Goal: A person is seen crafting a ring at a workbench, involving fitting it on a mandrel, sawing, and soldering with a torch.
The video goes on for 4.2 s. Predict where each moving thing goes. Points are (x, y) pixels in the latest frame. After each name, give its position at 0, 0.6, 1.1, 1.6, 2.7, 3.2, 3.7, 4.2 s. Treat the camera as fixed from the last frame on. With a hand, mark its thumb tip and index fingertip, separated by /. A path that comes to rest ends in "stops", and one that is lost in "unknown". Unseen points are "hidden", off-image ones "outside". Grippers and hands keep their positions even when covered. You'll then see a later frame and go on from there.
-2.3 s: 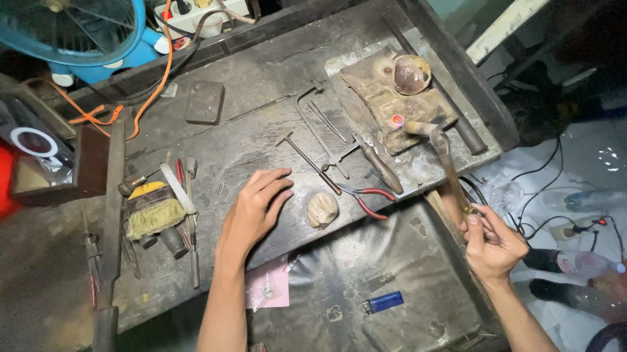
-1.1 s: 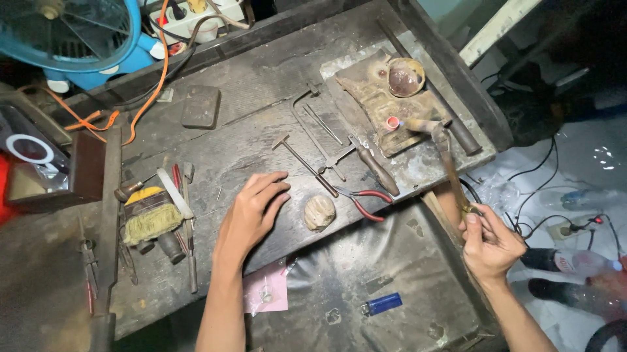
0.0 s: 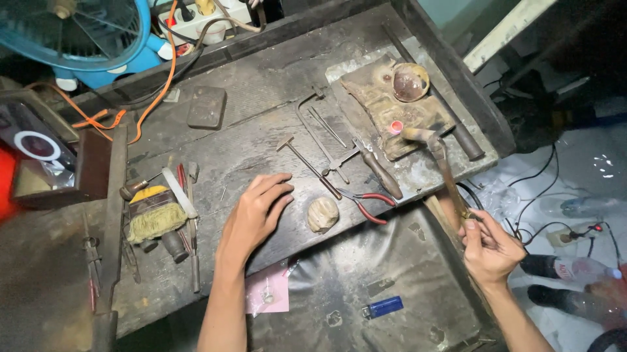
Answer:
brass gas torch: (451, 185) (454, 184) (453, 181) (457, 184) (434, 33) stops
metal tweezers: (327, 127) (327, 127) (327, 127) (327, 127) (327, 127) (327, 127) (317, 112) (436, 109)
right hand: (472, 217)/(474, 209) (473, 217)/(475, 209) (472, 215)/(475, 206) (476, 214)/(479, 205) (460, 64)/(471, 60) (401, 77)/(399, 69) (334, 129)/(338, 128) (447, 112)/(441, 103)

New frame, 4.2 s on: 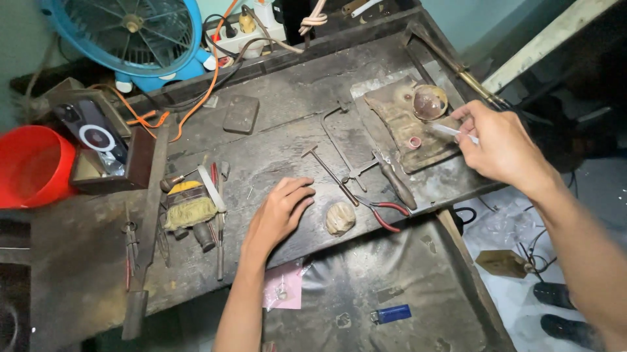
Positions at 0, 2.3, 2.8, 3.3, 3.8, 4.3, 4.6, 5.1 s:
small metal ring: (414, 143) hidden (12, 193) (445, 101) (387, 186) (309, 237) (308, 237) (334, 207)
metal tweezers: (451, 132) hidden (36, 180) (471, 115) (420, 196) (362, 158) (368, 143) (368, 143)
right hand: (461, 135)/(456, 126) (22, 141)/(15, 135) (34, 179)/(63, 181) (487, 123)/(486, 126) (426, 197)/(426, 199) (367, 162)/(379, 164) (374, 172)/(372, 161) (351, 222)/(355, 208)

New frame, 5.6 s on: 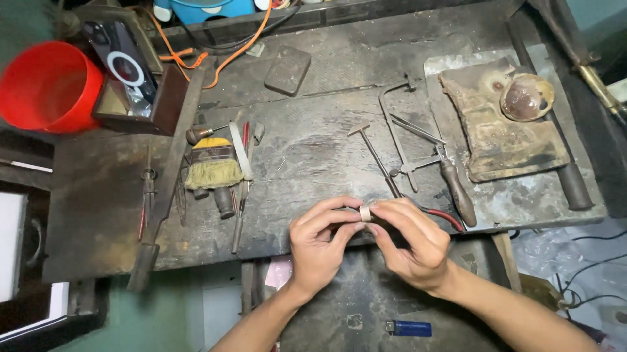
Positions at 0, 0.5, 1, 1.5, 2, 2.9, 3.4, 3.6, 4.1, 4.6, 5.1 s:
small metal ring: (364, 212) (362, 221) (359, 223) (362, 228) (413, 221) (405, 219) (406, 222) (406, 217) stops
red-handled pliers: (441, 215) (441, 215) (427, 212) (423, 253) (451, 239) (438, 230) (438, 231) (437, 228) (431, 226) stops
left hand: (361, 218)/(361, 218) (363, 225)/(347, 200) (361, 223)/(345, 205) (377, 237)/(365, 220) (429, 237)/(416, 215) (419, 232)/(409, 214) (415, 242)/(413, 212) (408, 232)/(413, 209) (409, 226)/(407, 213) stops
right hand: (371, 223)/(374, 210) (378, 221)/(378, 212) (428, 246)/(424, 210) (427, 288)/(408, 233) (447, 246)/(437, 245) (437, 240)/(430, 241) (431, 237)/(440, 247) (426, 232)/(435, 242) (423, 228)/(433, 243) (423, 229)/(432, 245) (426, 227)/(437, 241)

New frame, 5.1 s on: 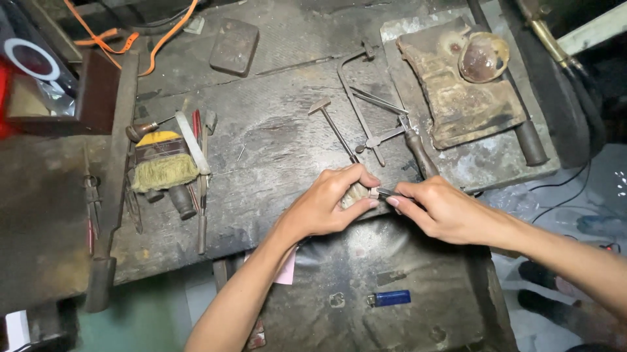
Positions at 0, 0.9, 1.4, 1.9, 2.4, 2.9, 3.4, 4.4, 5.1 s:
red-handled pliers: (400, 198) (406, 200) (399, 200) (404, 205) (417, 214) (407, 210) (399, 206) stops
left hand: (375, 204)/(373, 188) (382, 199)/(381, 182) (377, 192)/(372, 191) (387, 207)/(382, 169) (393, 201)/(375, 192) (401, 220)/(384, 186) (388, 209)/(389, 177) (380, 211)/(378, 193) (381, 211)/(377, 193)
right hand: (395, 202)/(408, 215) (399, 202)/(405, 217) (392, 200)/(399, 220) (398, 209)/(404, 227) (412, 217)/(402, 230) (403, 215)/(404, 224) (394, 211)/(402, 221) (393, 210)/(410, 216) (390, 210)/(407, 217)

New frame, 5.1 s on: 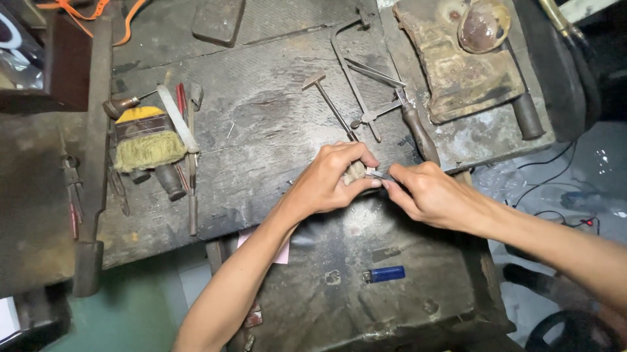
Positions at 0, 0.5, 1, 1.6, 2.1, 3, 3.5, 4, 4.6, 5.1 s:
small metal ring: (371, 173) (370, 173) (370, 176) (375, 173) (357, 204) (355, 196) (344, 184) (346, 186) (335, 185) (320, 184)
red-handled pliers: (391, 179) (395, 180) (392, 179) (427, 172) (401, 204) (392, 202) (389, 210) (375, 210) (399, 161) (408, 161)
left hand: (377, 186)/(374, 168) (375, 185)/(372, 169) (379, 184)/(369, 174) (388, 201)/(372, 168) (375, 220)/(353, 198) (360, 203)/(347, 192) (343, 191)/(346, 167) (347, 193)/(342, 173) (349, 194)/(338, 177) (325, 191)/(320, 174)
right hand: (386, 186)/(402, 192) (396, 187)/(402, 193) (391, 187)/(405, 194) (410, 179)/(406, 177) (366, 207)/(369, 202) (364, 193)/(364, 191) (371, 209)/(359, 214) (363, 213)/(347, 217) (398, 166)/(399, 150) (354, 140)/(354, 124)

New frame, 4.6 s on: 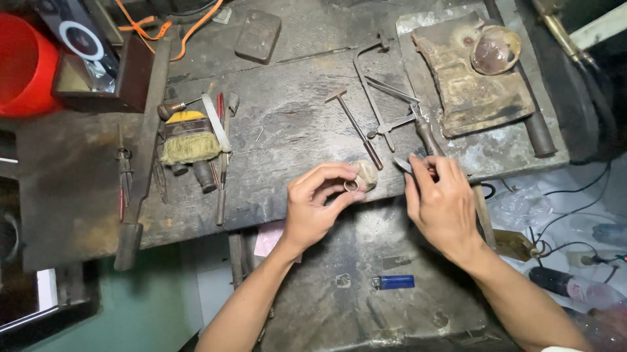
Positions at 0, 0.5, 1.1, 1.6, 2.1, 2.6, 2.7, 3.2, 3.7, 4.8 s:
small metal ring: (351, 185) (337, 184) (324, 183) (325, 183) (325, 183) (326, 185) (327, 183) (326, 182) (319, 178) (319, 180)
small slim hammer: (359, 130) (359, 130) (371, 143) (366, 195) (366, 200) (358, 201) (367, 200) (373, 201) (379, 195) (373, 195)
left hand: (363, 194)/(354, 178) (341, 191)/(338, 175) (333, 186)/(329, 181) (328, 186)/(313, 165) (326, 187)/(310, 165) (326, 189)/(311, 169) (329, 188)/(311, 167) (329, 186)/(316, 165) (326, 184)/(322, 172) (324, 181)/(322, 177)
right hand: (411, 174)/(412, 159) (371, 149)/(372, 135) (392, 165)/(386, 159) (381, 207)/(373, 202) (374, 211)/(367, 206) (367, 212)/(362, 208) (383, 213)/(376, 208) (387, 211)/(379, 207) (393, 206)/(385, 201) (386, 204)/(378, 200)

